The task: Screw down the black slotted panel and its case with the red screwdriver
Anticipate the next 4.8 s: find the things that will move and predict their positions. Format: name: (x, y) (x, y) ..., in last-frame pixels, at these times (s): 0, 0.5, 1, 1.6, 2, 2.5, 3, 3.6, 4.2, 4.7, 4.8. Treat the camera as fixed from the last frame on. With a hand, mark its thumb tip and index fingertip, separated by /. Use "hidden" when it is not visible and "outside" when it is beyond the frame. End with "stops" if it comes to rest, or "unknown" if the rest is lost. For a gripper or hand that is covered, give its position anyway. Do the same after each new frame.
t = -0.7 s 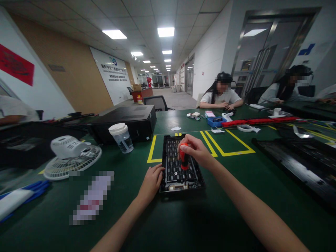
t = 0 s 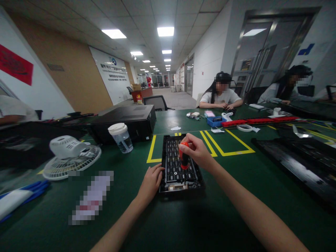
right hand: (179, 147)/(185, 148) (178, 147)/(185, 148) (178, 146)/(187, 148) (180, 146)/(189, 149) (179, 146)/(188, 150) (178, 147)/(176, 146) (179, 148)/(174, 148) (181, 146)/(182, 150) (186, 142)/(180, 148) stops

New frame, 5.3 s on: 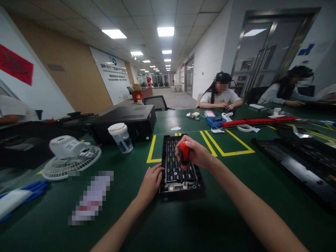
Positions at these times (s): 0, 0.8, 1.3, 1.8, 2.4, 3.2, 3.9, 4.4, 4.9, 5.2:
right hand: (185, 143)/(183, 146) (187, 145)/(188, 146) (186, 151)/(187, 149) (185, 153)/(180, 150) (183, 151)/(181, 149) (183, 148)/(183, 147) (179, 149)/(182, 149) (179, 147)/(183, 149) (178, 148)/(183, 149) (175, 153)/(177, 144)

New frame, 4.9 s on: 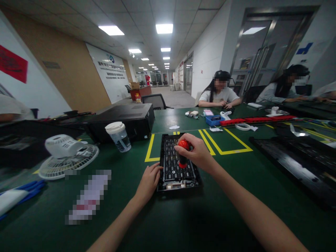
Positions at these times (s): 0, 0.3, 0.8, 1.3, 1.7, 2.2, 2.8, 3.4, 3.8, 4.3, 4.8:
red and black screwdriver: (183, 156) (180, 154) (183, 150) (185, 147) (186, 148) (186, 148) (191, 146) (195, 147) (195, 147) (193, 148) (193, 151)
small silver screw: (174, 172) (174, 172) (174, 172) (174, 171) (175, 171) (175, 170) (172, 170) (176, 182) (173, 182) stops
left hand: (159, 171)/(164, 169) (159, 171)/(164, 169) (161, 167)/(163, 164) (173, 172)/(174, 170) (173, 172)/(174, 172) (174, 168)/(174, 168) (172, 170)/(172, 168) (175, 185)/(173, 181) (174, 184)/(172, 181) (174, 184)/(172, 181) (173, 182)/(171, 178)
right hand: (175, 147)/(180, 147) (172, 151)/(175, 143) (179, 144)/(178, 132) (182, 142)/(181, 130) (182, 142)/(181, 131) (183, 142)/(182, 131) (193, 134)/(193, 124) (201, 133)/(198, 122) (203, 133)/(200, 120) (202, 136)/(199, 121) (208, 144)/(199, 123)

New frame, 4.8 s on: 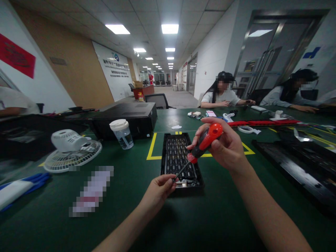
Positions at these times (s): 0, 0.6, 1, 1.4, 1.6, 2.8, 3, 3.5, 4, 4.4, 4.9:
red and black screwdriver: (199, 149) (200, 151) (200, 147) (191, 149) (186, 148) (171, 153) (171, 153) (169, 155) (166, 159) stops
left hand: (175, 180)/(174, 177) (176, 182)/(176, 179) (164, 167)/(169, 169) (160, 172)/(159, 167) (161, 173)/(161, 172) (161, 171)/(161, 175) (162, 172)/(161, 175) (162, 172)/(161, 173) (160, 171)/(160, 176) (160, 171)/(160, 176) (161, 171)/(161, 173)
right hand: (214, 143)/(205, 122) (218, 144)/(208, 125) (218, 139)/(209, 121) (202, 140)/(195, 125) (194, 139)/(188, 125) (173, 147)/(168, 136) (172, 147)/(167, 136) (169, 151)/(164, 139) (163, 160)/(157, 144) (161, 160)/(155, 145) (167, 151)/(157, 140)

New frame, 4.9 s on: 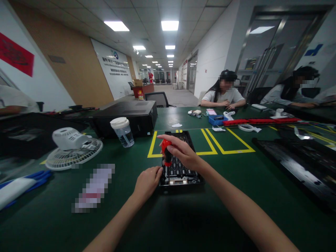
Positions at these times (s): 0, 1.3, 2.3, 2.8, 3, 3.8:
right hand: (169, 148)/(159, 137) (164, 152)/(161, 142) (159, 146)/(165, 142) (161, 145)/(168, 143) (160, 145)/(163, 144) (164, 142)/(165, 143)

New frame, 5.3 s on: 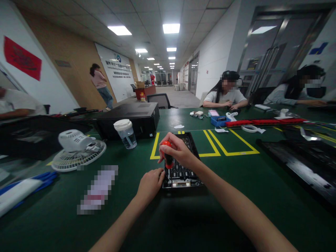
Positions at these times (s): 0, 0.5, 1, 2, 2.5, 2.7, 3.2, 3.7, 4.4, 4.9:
red and black screwdriver: (169, 157) (170, 156) (169, 156) (172, 156) (173, 157) (172, 157) (176, 155) (175, 155) (174, 155) (173, 156)
right hand: (162, 148)/(164, 146) (162, 148)/(165, 146) (159, 148)/(166, 146) (164, 145)/(172, 147) (165, 143)/(175, 147) (165, 145)/(175, 149) (169, 142)/(170, 146) (166, 147)/(163, 144) (175, 142)/(169, 147) (172, 143)/(166, 149)

